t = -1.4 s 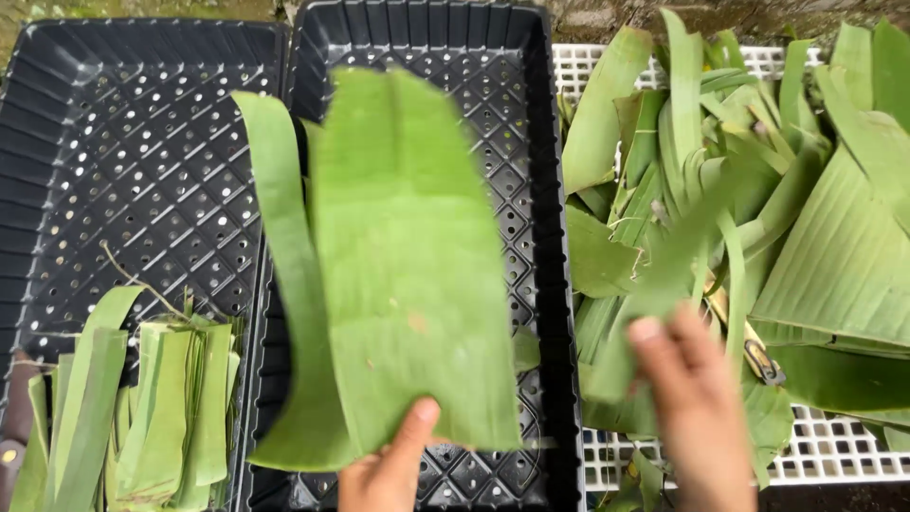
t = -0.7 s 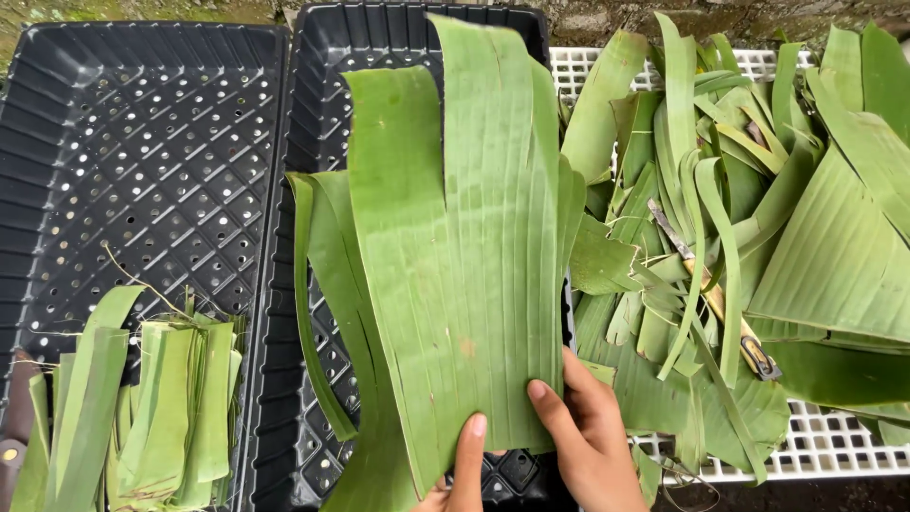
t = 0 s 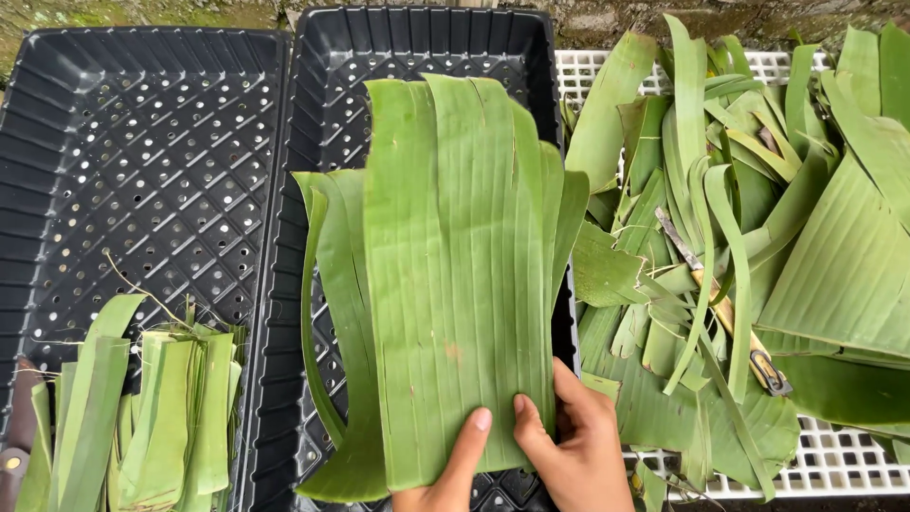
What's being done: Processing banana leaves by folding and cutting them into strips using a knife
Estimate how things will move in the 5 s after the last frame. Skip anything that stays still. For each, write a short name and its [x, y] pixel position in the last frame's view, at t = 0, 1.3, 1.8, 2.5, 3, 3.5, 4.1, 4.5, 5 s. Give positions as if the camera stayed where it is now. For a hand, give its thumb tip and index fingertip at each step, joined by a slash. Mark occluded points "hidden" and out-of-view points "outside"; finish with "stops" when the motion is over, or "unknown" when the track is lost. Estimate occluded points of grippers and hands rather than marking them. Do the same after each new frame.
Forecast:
wide banana leaf piece: [448, 284] [446, 202] [423, 214] [351, 206] [421, 218] [443, 216] [497, 207] [498, 198] [441, 224]
bunch of banana leaf strips: [557, 256] [549, 183] [573, 189] [858, 183] [569, 183] [514, 227] [554, 218] [556, 209] [549, 203]
left hand: [481, 410]/[420, 370] [471, 306]/[462, 283] [461, 310]/[440, 275] [403, 297]/[399, 283] [454, 324]/[464, 361] [469, 337]/[463, 312] [458, 331]/[461, 293] [475, 329]/[474, 300] [448, 313]/[438, 282]
right hand: [517, 397]/[507, 384] [509, 293]/[522, 306] [540, 294]/[574, 313] [830, 226]/[835, 212] [525, 298]/[494, 281] [518, 307]/[478, 291] [513, 315]/[519, 331] [511, 326]/[520, 341] [524, 304]/[516, 304]

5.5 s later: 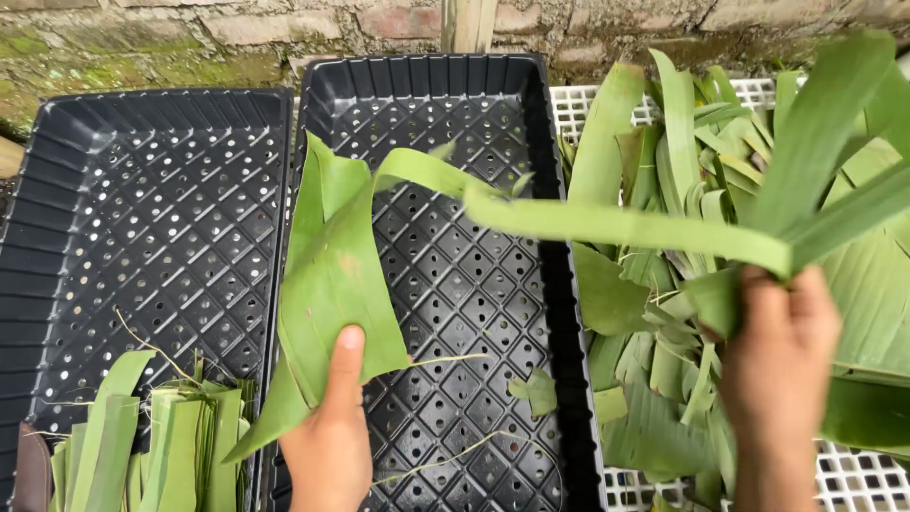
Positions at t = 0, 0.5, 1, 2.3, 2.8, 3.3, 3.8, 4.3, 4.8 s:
wide banana leaf piece: [334, 292] [295, 247] [429, 253] [386, 237] [359, 273] stops
bunch of banana leaf strips: [789, 213] [660, 225] [551, 235] [522, 264] [626, 244] [429, 290] [412, 271] [432, 272] [435, 277]
left hand: [357, 337]/[332, 305] [294, 328]/[300, 301] [444, 343]/[441, 382] [392, 283]/[476, 282] [470, 322]/[474, 407] [473, 299]/[491, 356] [448, 271]/[471, 324] [476, 270]/[473, 336] [477, 264]/[481, 330]
right hand: [753, 272]/[743, 274] [849, 298]/[868, 295] [498, 351]/[475, 315] [510, 372]/[488, 352] [599, 386]/[579, 359] [493, 421]/[492, 362] [481, 408]/[495, 366] [501, 391]/[483, 384] [494, 386]/[490, 418]

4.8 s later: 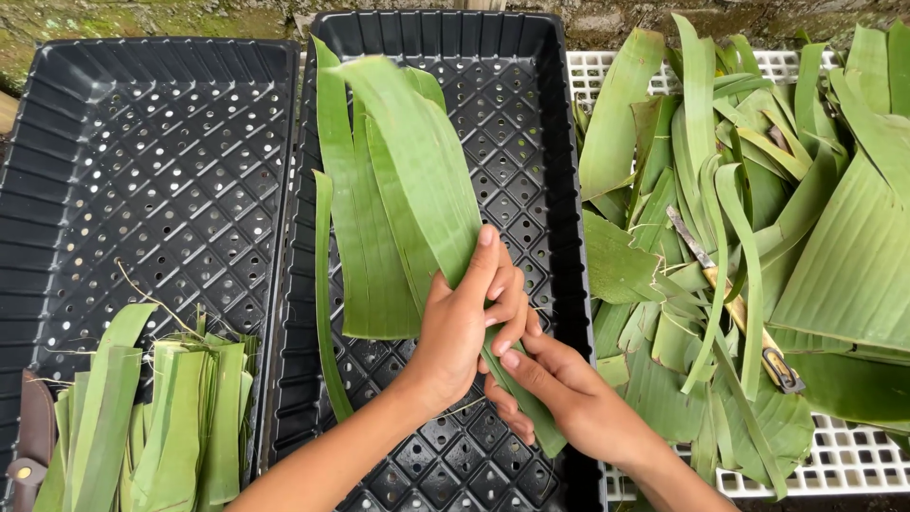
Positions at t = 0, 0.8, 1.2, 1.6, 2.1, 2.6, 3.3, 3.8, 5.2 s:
wide banana leaf piece: [373, 228] [414, 212] [423, 262] [518, 259] [476, 257] [493, 254] [387, 284] [383, 248] [383, 248]
bunch of banana leaf strips: [448, 242] [565, 227] [488, 253] [581, 220] [558, 220] [588, 194] [555, 219] [549, 213] [527, 208]
left hand: [493, 228]/[493, 296] [461, 349]/[459, 346] [504, 443]/[500, 417] [523, 474]/[513, 444] [476, 347]/[459, 308] [496, 356]/[479, 321] [488, 357]/[475, 352] [472, 367]/[450, 420] [517, 334]/[524, 319]
right hand: [503, 354]/[498, 386] [562, 282]/[542, 291] [504, 304]/[486, 329] [553, 303]/[538, 282] [563, 320]/[529, 300] [558, 312]/[548, 308] [552, 318]/[519, 325] [535, 327]/[526, 320] [535, 327]/[545, 344]

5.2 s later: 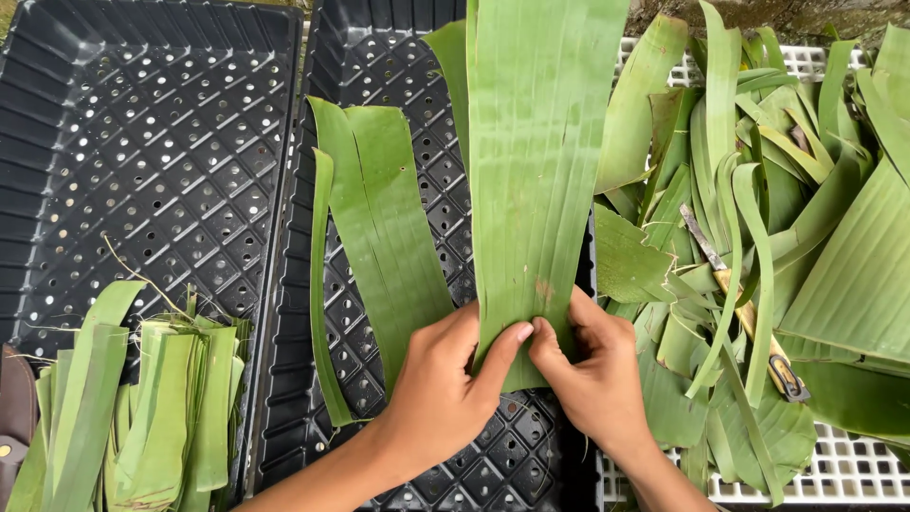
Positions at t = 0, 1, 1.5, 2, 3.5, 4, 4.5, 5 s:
wide banana leaf piece: [387, 242] [387, 242] [307, 172] [323, 244] [375, 258] stops
bunch of banana leaf strips: [537, 199] [600, 231] [839, 228] [663, 200] [566, 205] [562, 205] [553, 204] [561, 207]
left hand: [522, 332]/[529, 316] [504, 327]/[495, 316] [334, 297]/[332, 266] [366, 284]/[374, 337] [524, 324]/[494, 355] [522, 327]/[494, 360] [522, 327]/[488, 358] [524, 335]/[505, 357]
right hand: [538, 323]/[547, 341] [595, 281]/[577, 266] [828, 252]/[832, 248] [680, 255]/[675, 237] [543, 315]/[528, 305] [533, 322]/[524, 318] [544, 304]/[528, 286] [549, 302]/[527, 268]

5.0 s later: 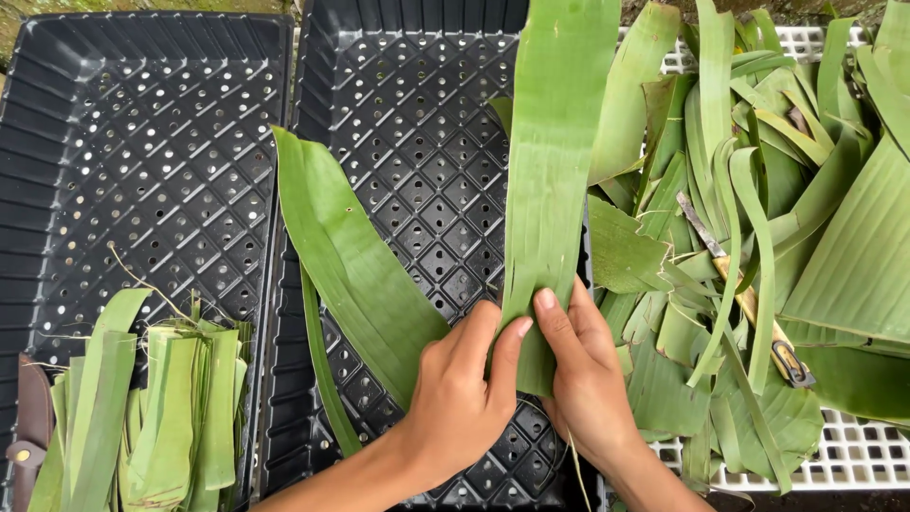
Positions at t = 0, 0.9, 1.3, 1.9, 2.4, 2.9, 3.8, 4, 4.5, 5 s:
wide banana leaf piece: [353, 263] [353, 263] [353, 263] [320, 228] [302, 224] [326, 294] stops
bunch of banana leaf strips: [552, 199] [562, 199] [604, 241] [857, 235] [873, 197] [549, 195] [478, 216] [465, 217] [496, 258] [587, 191]
left hand: [518, 328]/[500, 350] [516, 315]/[501, 339] [491, 299]/[496, 305] [327, 284]/[330, 308] [327, 260]/[357, 284] [431, 293]/[429, 331] [445, 351]/[455, 381] [492, 352]/[478, 381] [513, 376]/[502, 399] [523, 399]/[512, 374]
right hand: [544, 295]/[522, 262] [546, 299]/[537, 312] [590, 277]/[554, 283] [894, 227]/outside [846, 241]/[824, 236] [567, 265]/[552, 283] [494, 314]/[480, 305] [489, 319]/[466, 281] [506, 308]/[474, 278] [553, 306]/[514, 299]

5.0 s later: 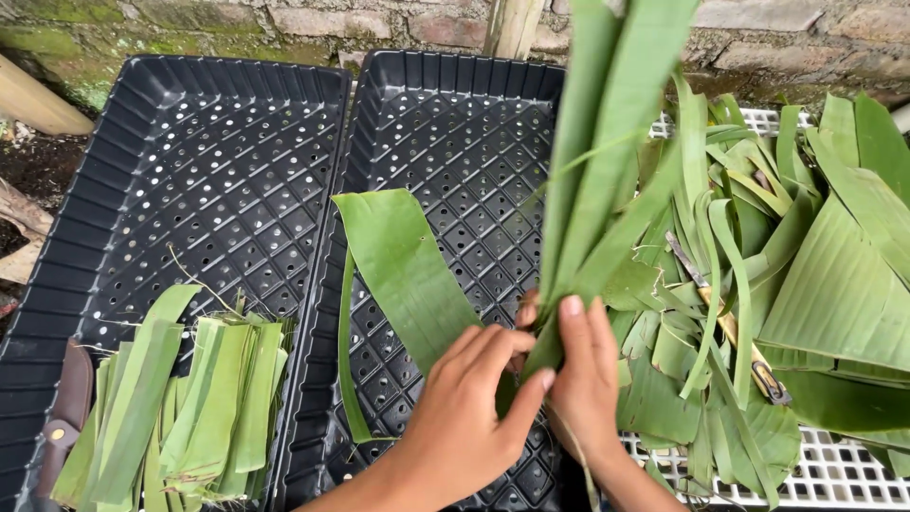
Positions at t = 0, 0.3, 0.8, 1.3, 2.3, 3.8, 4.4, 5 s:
wide banana leaf piece: [405, 273] [430, 261] [436, 231] outside [728, 194] stops
bunch of banana leaf strips: [597, 213] [632, 215] [889, 324] outside [648, 223] [671, 276] [587, 268] [641, 281]
left hand: [546, 375]/[536, 357] [510, 367]/[524, 358] [497, 309]/[506, 300] outside [746, 300]/[704, 329] [624, 293]/[651, 291] [645, 300]/[642, 275] [667, 306]/[683, 323]
right hand: [569, 306]/[535, 301] [608, 283]/[577, 295] outside [855, 323]/[807, 328] [593, 410]/[634, 326] [653, 340]/[634, 327] [574, 356]/[605, 326] [655, 334]/[627, 352]

